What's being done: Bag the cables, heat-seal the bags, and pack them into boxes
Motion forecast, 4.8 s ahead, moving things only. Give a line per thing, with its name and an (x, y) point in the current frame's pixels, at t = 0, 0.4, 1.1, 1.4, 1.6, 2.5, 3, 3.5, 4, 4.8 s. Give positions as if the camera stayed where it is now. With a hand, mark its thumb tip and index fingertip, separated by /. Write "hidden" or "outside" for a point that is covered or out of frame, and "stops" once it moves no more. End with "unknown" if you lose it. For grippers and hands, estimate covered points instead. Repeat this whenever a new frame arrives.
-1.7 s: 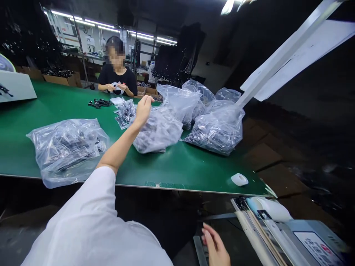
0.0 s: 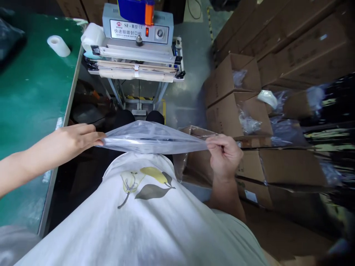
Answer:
clear plastic bag of packed cables: (151, 138) (147, 137) (150, 129) (149, 129) (150, 129) (148, 131) (148, 131) (147, 130) (147, 122) (147, 118)
right hand: (208, 144)/(206, 146) (214, 136)/(213, 139) (212, 127)/(205, 131) (205, 123)/(199, 129) (209, 120)/(200, 121) (170, 121)/(167, 129) (169, 126)/(166, 131) (170, 121)/(165, 127) (181, 108)/(179, 112) (186, 102)/(182, 106)

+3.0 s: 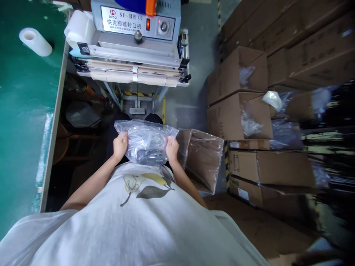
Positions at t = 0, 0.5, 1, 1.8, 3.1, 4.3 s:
clear plastic bag of packed cables: (146, 143) (145, 141) (146, 136) (146, 132) (125, 126) (135, 107)
left hand: (127, 134)/(126, 142) (125, 121)/(124, 131) (116, 107)/(112, 113) (116, 112)/(117, 114) (83, 108)/(92, 117) (91, 74)/(91, 85)
right hand: (169, 136)/(167, 140) (171, 131)/(165, 136) (183, 120)/(181, 122) (190, 114)/(185, 117) unknown

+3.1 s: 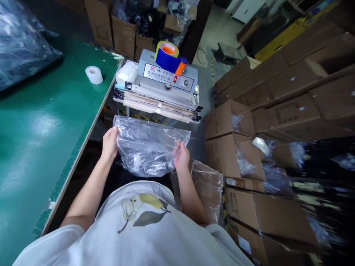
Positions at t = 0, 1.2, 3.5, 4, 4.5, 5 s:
clear plastic bag of packed cables: (147, 148) (160, 134) (155, 130) stops
left hand: (118, 126)/(119, 134) (129, 101)/(125, 108) (136, 98)/(130, 103) (121, 95)/(124, 92) (123, 93)/(120, 88) (132, 98)/(128, 108)

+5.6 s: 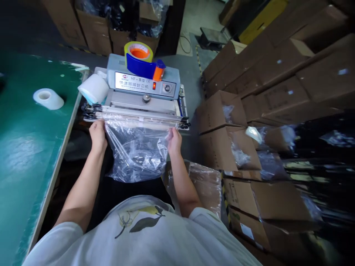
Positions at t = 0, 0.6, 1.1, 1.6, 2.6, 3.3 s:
left hand: (103, 117)/(101, 129) (103, 121)/(103, 130) (103, 122)/(101, 131) (103, 124)/(101, 133) (103, 125)/(102, 134) (102, 119)/(106, 122)

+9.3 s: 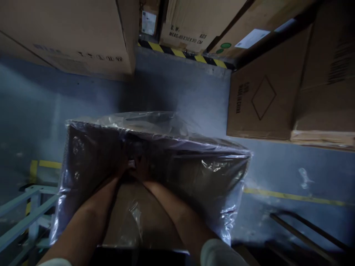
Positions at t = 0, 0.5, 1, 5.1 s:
right hand: (131, 161)/(137, 147) (147, 149)/(149, 144) (146, 152)/(157, 148) unknown

